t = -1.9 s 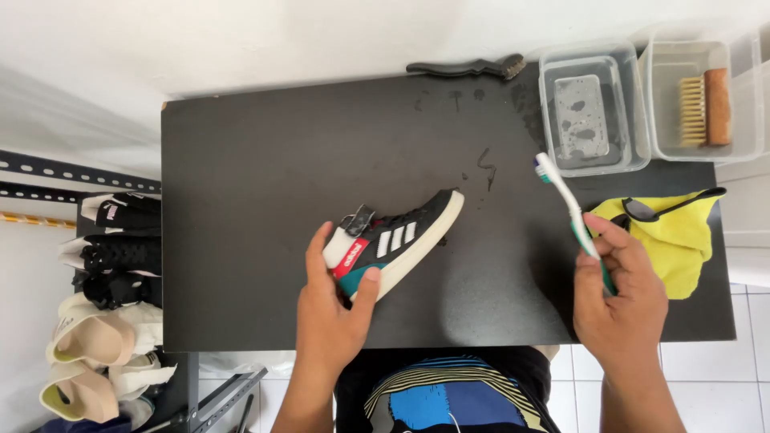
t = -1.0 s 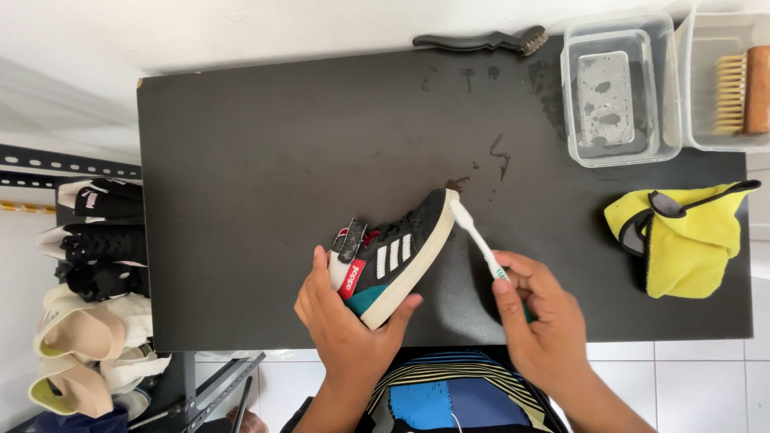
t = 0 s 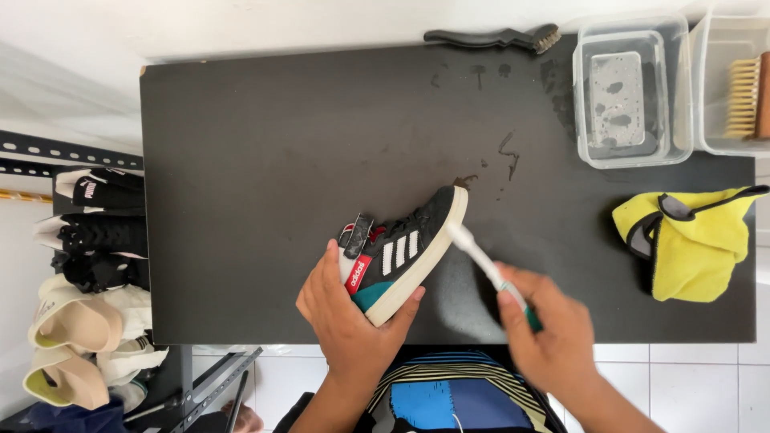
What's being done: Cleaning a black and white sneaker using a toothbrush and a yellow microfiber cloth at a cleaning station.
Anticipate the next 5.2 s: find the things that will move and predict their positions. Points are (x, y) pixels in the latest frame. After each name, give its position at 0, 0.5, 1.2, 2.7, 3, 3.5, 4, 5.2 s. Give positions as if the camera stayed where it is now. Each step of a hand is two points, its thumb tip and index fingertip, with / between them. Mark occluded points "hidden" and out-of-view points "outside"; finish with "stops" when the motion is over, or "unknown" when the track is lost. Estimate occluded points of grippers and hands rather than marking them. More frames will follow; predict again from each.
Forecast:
black and white sneaker: (402, 254) (427, 230) stops
white and green toothbrush: (496, 277) (528, 248) (533, 246) (540, 241) (518, 262) (509, 276) (483, 294) (517, 271)
left hand: (421, 290)/(330, 246) (442, 277)/(362, 198) (442, 265)/(383, 198) (441, 263)/(382, 198) (440, 264)/(383, 198) (440, 262)/(383, 198) (441, 263)/(384, 198) (437, 258)/(385, 205)
right hand: (506, 298)/(500, 272) (539, 271)/(535, 244) (544, 266)/(540, 240) (549, 262)/(549, 230) (529, 283)/(524, 251) (521, 292)/(514, 263) (495, 311)/(491, 282) (524, 291)/(521, 257)

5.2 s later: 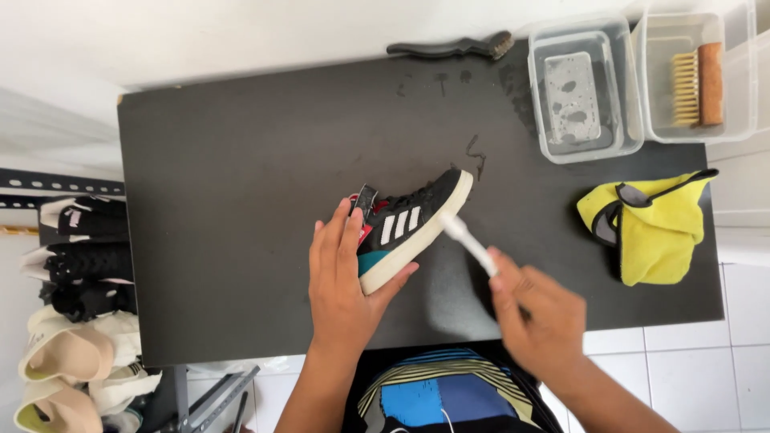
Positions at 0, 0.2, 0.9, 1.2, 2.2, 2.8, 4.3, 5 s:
white and green toothbrush: (490, 266) (518, 237) (475, 258) (494, 232) (447, 288) (444, 294) (515, 215) (501, 232)
right hand: (497, 284)/(493, 253) (528, 259)/(525, 231) (483, 281)/(468, 262) (503, 258)/(485, 225) (460, 301)/(446, 269) (456, 310)/(445, 279) (522, 231)/(512, 198) (508, 250)/(502, 219)

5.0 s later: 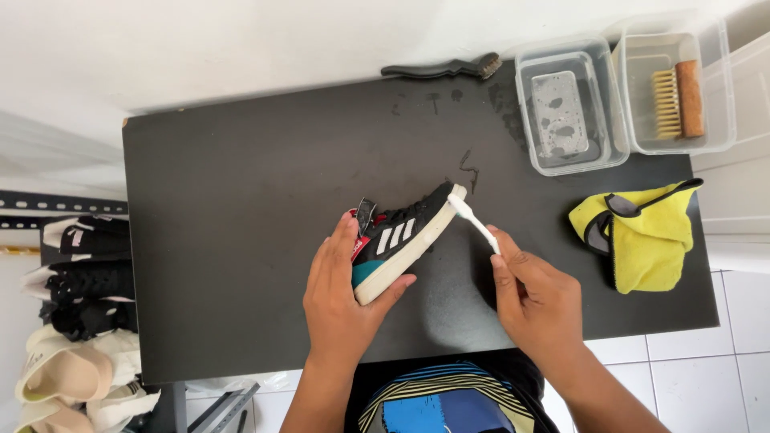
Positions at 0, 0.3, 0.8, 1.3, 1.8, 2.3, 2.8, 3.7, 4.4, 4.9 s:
white and green toothbrush: (493, 244) (473, 274) (436, 304) (444, 320) (440, 312) (462, 273) (486, 223) (467, 269) (464, 276) (477, 263)
left hand: (411, 274)/(351, 222) (412, 275)/(351, 223) (402, 274)/(349, 225) (400, 285)/(334, 247) (401, 275)/(329, 235) (401, 274)/(340, 228) (402, 273)/(344, 227) stops
right hand: (500, 261)/(494, 231) (480, 291)/(474, 258) (447, 319)/(437, 297) (454, 334)/(445, 302) (450, 326)/(440, 294) (468, 289)/(463, 253) (491, 242)/(478, 216) (473, 286)/(466, 254) (472, 292)/(466, 260) (486, 280)/(495, 307)

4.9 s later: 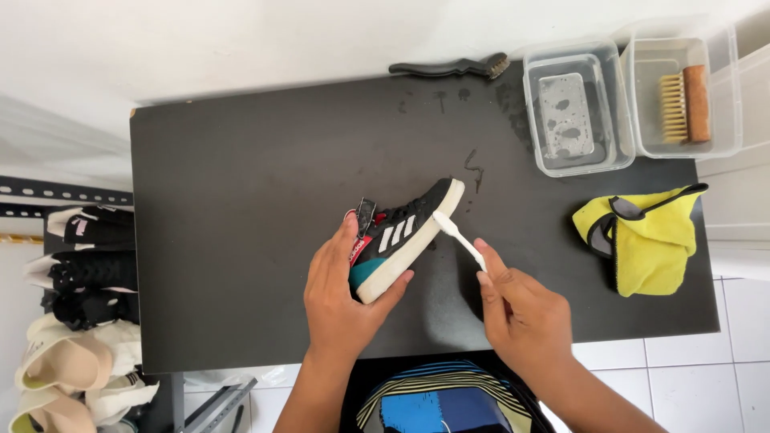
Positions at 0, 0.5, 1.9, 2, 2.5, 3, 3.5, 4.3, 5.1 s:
black and white sneaker: (398, 238) (398, 238) (398, 240) (397, 239) (388, 240) (383, 256) (385, 250) (394, 250) (398, 236)
white and green toothbrush: (480, 261) (483, 246) (473, 275) (464, 280) (455, 290) (463, 298) (444, 337) (462, 305) (476, 256)
left hand: (407, 269)/(351, 221) (407, 269)/(351, 221) (407, 270)/(350, 224) (406, 269)/(349, 223) (400, 277)/(338, 231) (399, 297)/(342, 265) (403, 301)/(344, 256) (399, 284)/(351, 257) (393, 275)/(372, 239)
right hand: (489, 278)/(497, 306) (488, 267)/(478, 242) (482, 289)/(472, 267) (471, 297)/(467, 261) (464, 305)/(456, 274) (472, 316)/(462, 284) (456, 345)/(442, 316) (472, 320)/(463, 289) (482, 272)/(474, 240)

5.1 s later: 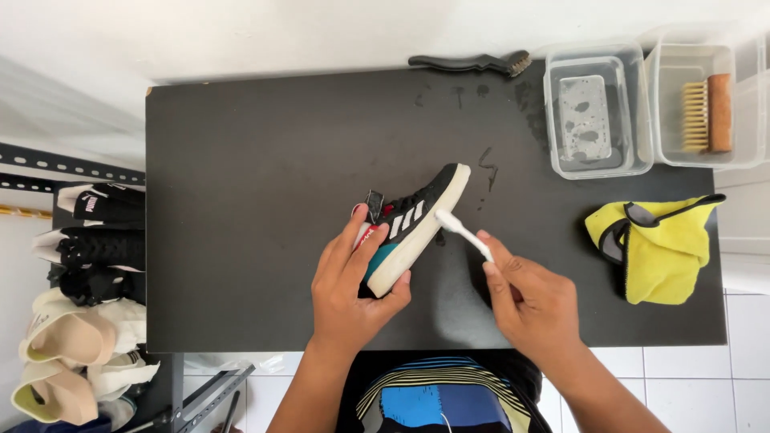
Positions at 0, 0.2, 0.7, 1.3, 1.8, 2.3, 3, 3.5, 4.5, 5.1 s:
white and green toothbrush: (486, 253) (490, 241) (521, 221) (472, 278) (476, 281) (473, 280) (497, 242) (487, 264) (471, 278) (459, 294)
left hand: (401, 267)/(384, 229) (398, 277)/(386, 237) stops
right hand: (492, 268)/(485, 237) (496, 261)/(490, 231) (525, 239)/(516, 208) (476, 296)/(464, 275) (483, 293)/(474, 266) (479, 294)/(478, 307) (502, 267)/(492, 242) (493, 282)/(484, 255) (478, 291)/(469, 280) (466, 308)/(463, 304)

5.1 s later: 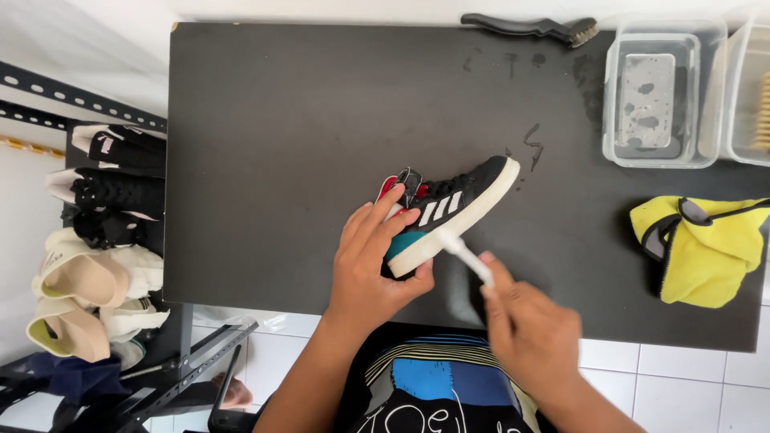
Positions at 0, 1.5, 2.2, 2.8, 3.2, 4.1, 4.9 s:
white and green toothbrush: (486, 275) (514, 252) (542, 216) (541, 217) (547, 210) (523, 249) (498, 263)
right hand: (493, 291)/(488, 286) (519, 272)/(514, 241) (545, 241)/(538, 215) (545, 240)/(536, 208) (550, 233)/(547, 203) (528, 268)/(519, 245) (504, 276)/(502, 252)

